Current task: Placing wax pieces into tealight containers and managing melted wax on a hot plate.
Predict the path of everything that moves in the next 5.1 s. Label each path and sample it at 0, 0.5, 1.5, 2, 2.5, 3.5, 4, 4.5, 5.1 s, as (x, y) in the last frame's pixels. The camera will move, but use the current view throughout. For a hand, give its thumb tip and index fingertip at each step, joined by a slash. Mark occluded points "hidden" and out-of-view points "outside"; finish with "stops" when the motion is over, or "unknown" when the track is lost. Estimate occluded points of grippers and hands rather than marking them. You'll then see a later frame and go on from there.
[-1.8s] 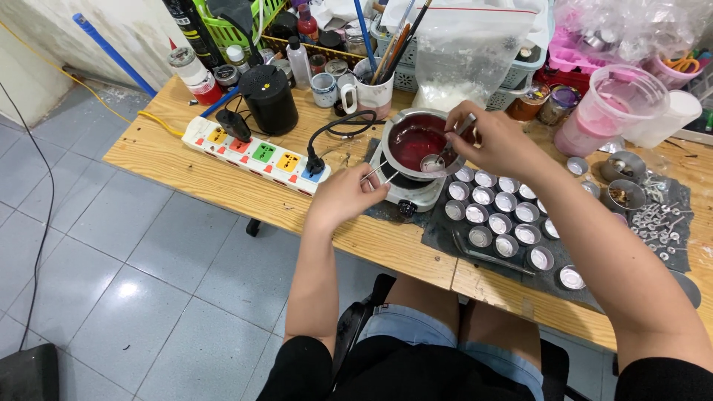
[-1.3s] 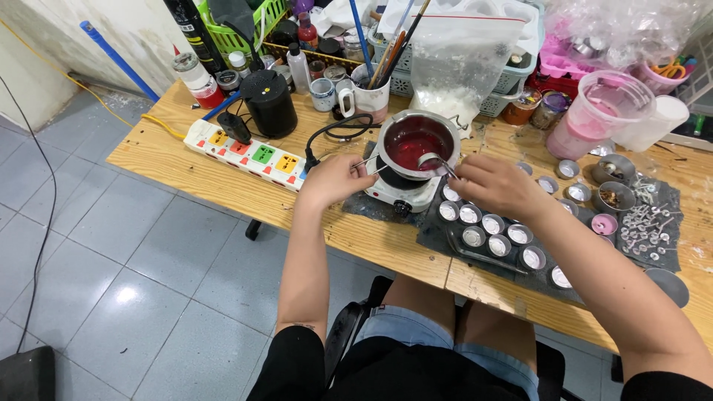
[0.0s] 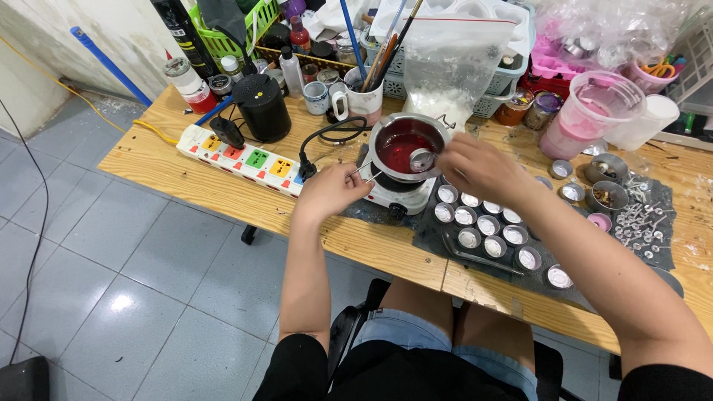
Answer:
metal tweezers: (442, 159) (439, 134) (457, 178) (454, 183) (457, 180) (598, 181) (612, 211) (601, 286) (552, 250)
empty aluminium tealight cup: (421, 160) (416, 150) (435, 159) (431, 163) (434, 162) (541, 195) (559, 244) stops
left hand: (372, 188)/(355, 194) (375, 189)/(357, 195) (376, 189)/(358, 195) (376, 189)/(358, 195) (394, 200)/(402, 196) (429, 204)/(442, 201) (429, 204)/(442, 202) (427, 204)/(441, 202) (433, 218)/(447, 222)
right hand: (442, 174)/(440, 167) (430, 143)/(430, 133) (468, 190)/(459, 197) (461, 196)/(455, 205) (469, 197)/(459, 205) (586, 185)/(599, 172) (596, 216)/(607, 203) (575, 274)/(576, 271) (549, 248)/(545, 242)

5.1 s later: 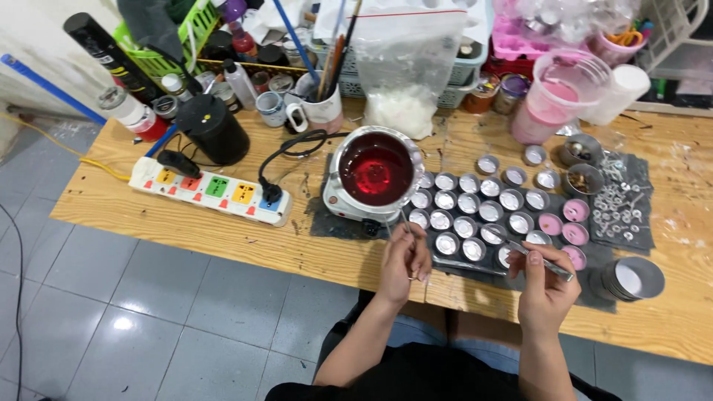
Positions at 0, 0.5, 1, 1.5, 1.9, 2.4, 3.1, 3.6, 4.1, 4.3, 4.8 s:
metal tweezers: (533, 255) (430, 187) (401, 170) (415, 164) (437, 170) outside outside (530, 250) (467, 175) (424, 163) (398, 167)
wick with metal tab: hidden hidden hidden (386, 177) (398, 175) (655, 175) hidden hidden hidden hidden hidden
left hand: (407, 234)/(422, 237) (409, 236)/(423, 239) (407, 237)/(422, 239) (406, 236)/(420, 238) (402, 233)/(416, 232) (392, 227)/(412, 230) (393, 227)/(410, 229) (392, 231)/(412, 233) (397, 237)/(415, 237) (407, 236)/(421, 238) (407, 236)/(423, 238)
right hand: (529, 253)/(524, 247) (426, 191)/(427, 174) (394, 180)/(394, 167) (416, 168)/(420, 157) (432, 173)/(440, 164) outside (697, 210)/(707, 210) (531, 250)/(534, 248) (456, 178)/(458, 170) (427, 164)/(429, 155) (389, 170)/(388, 156)

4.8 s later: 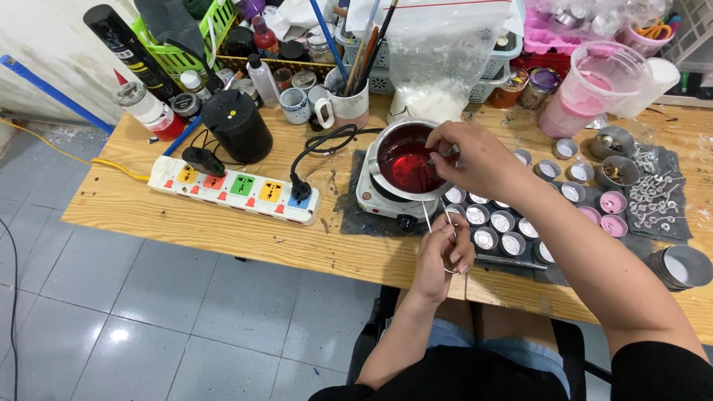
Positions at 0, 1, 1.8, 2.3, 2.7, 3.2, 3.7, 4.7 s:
metal tweezers: (443, 155) (451, 146) (452, 142) (442, 147) (445, 147) (452, 142) (451, 144) (458, 142)
right hand: (433, 159)/(434, 144) (447, 145)/(453, 128) (448, 142)/(453, 122) (434, 150)/(437, 130) (441, 149)/(445, 130) (448, 142)/(452, 123) (447, 145)/(452, 127) (454, 142)/(458, 123)

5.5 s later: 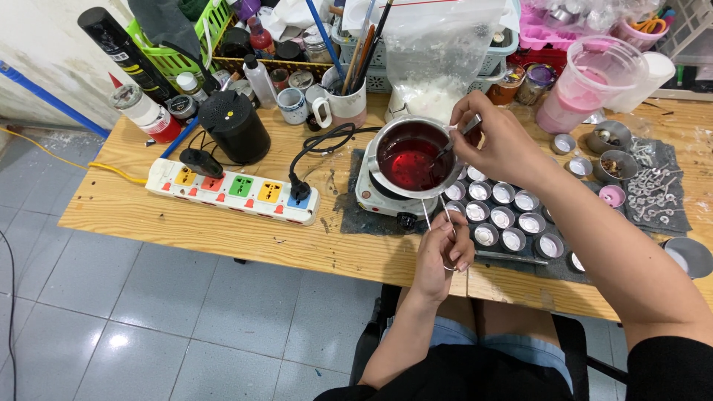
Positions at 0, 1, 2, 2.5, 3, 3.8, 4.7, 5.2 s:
metal tweezers: (456, 140) (435, 147) (557, 191) (609, 211) (586, 214) (658, 275) (578, 199) (465, 172)
pink wax tealight: hidden hidden (619, 243) (619, 243) (619, 243) (619, 243) (496, 176) (420, 175)
left hand: (447, 224)/(463, 226) (447, 223)/(463, 225) (456, 227)/(471, 230) (462, 229)/(476, 231) (464, 229)/(479, 234) (430, 219)/(451, 224) (438, 222)/(457, 225) (436, 223)/(454, 224)
right hand: (453, 138)/(457, 118) (427, 154)/(430, 134) (560, 196)/(562, 190) (633, 225)/(618, 212) (611, 224)/(595, 218) (652, 263)/(672, 257) (572, 189)/(586, 180) (461, 171)/(464, 157)

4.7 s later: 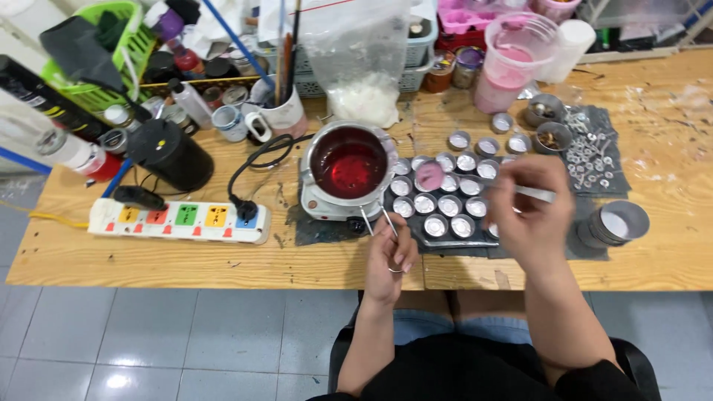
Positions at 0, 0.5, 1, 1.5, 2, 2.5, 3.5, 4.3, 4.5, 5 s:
metal tweezers: (507, 187) (399, 174) (577, 180) (571, 175) (576, 172) (394, 159) (483, 156) (578, 185) (576, 188) (573, 200)
pink wax tealight: (429, 175) (357, 184) (357, 191) stops
pink wax tealight: (531, 187) (531, 187) (531, 187) (531, 187) (516, 157) (363, 163) (390, 159) stops
left hand: (385, 227)/(404, 226) (384, 228)/(401, 226) (383, 229)/(402, 228) (385, 229)/(404, 229) (385, 230)/(404, 229) (382, 232)/(402, 230) (369, 225)/(389, 221) (378, 232)/(399, 230) stops
right hand: (500, 178)/(510, 167) (395, 175)/(395, 160) (567, 171)/(578, 163) (555, 175)/(563, 164) (568, 161)/(582, 156) (386, 166)/(383, 148) (493, 154)/(470, 154) (569, 221)/(567, 190) (569, 217)/(565, 188) (570, 234)/(570, 211)

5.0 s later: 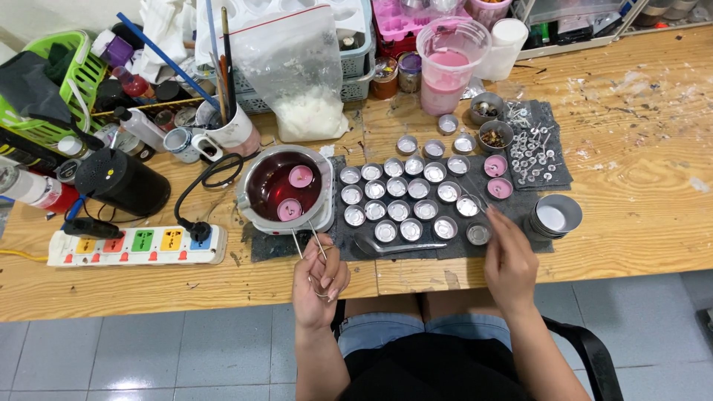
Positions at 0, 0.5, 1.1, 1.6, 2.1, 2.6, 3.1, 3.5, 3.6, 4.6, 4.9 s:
metal tweezers: (481, 203) (520, 235) (507, 216) (494, 213) (494, 213) (494, 213) (494, 213) (494, 213) (494, 213) hidden hidden
empty aluminium tealight cup: (444, 227) (444, 227) (444, 227) (444, 227) (444, 227) (444, 227) (444, 227) (444, 227) (444, 227) (453, 218) (473, 204)
left hand: (311, 249)/(330, 246) (314, 257)/(334, 237) (313, 271)/(329, 247) (344, 276)/(351, 254) (462, 295)/(462, 274) (474, 277)/(469, 245) (486, 276)/(477, 241) (485, 283)/(463, 250) (485, 284)/(462, 253) (486, 285)/(457, 250) (483, 285)/(455, 246)
right hand: (495, 233)/(491, 211) (512, 236)/(515, 228) (505, 230)/(504, 212) (498, 246)/(497, 228) (478, 246)/(488, 229) (487, 243)/(490, 236) (508, 234)/(503, 234) (469, 247)/(473, 232) (463, 247)/(462, 233) (463, 231)/(461, 226) (496, 206)/(502, 216)

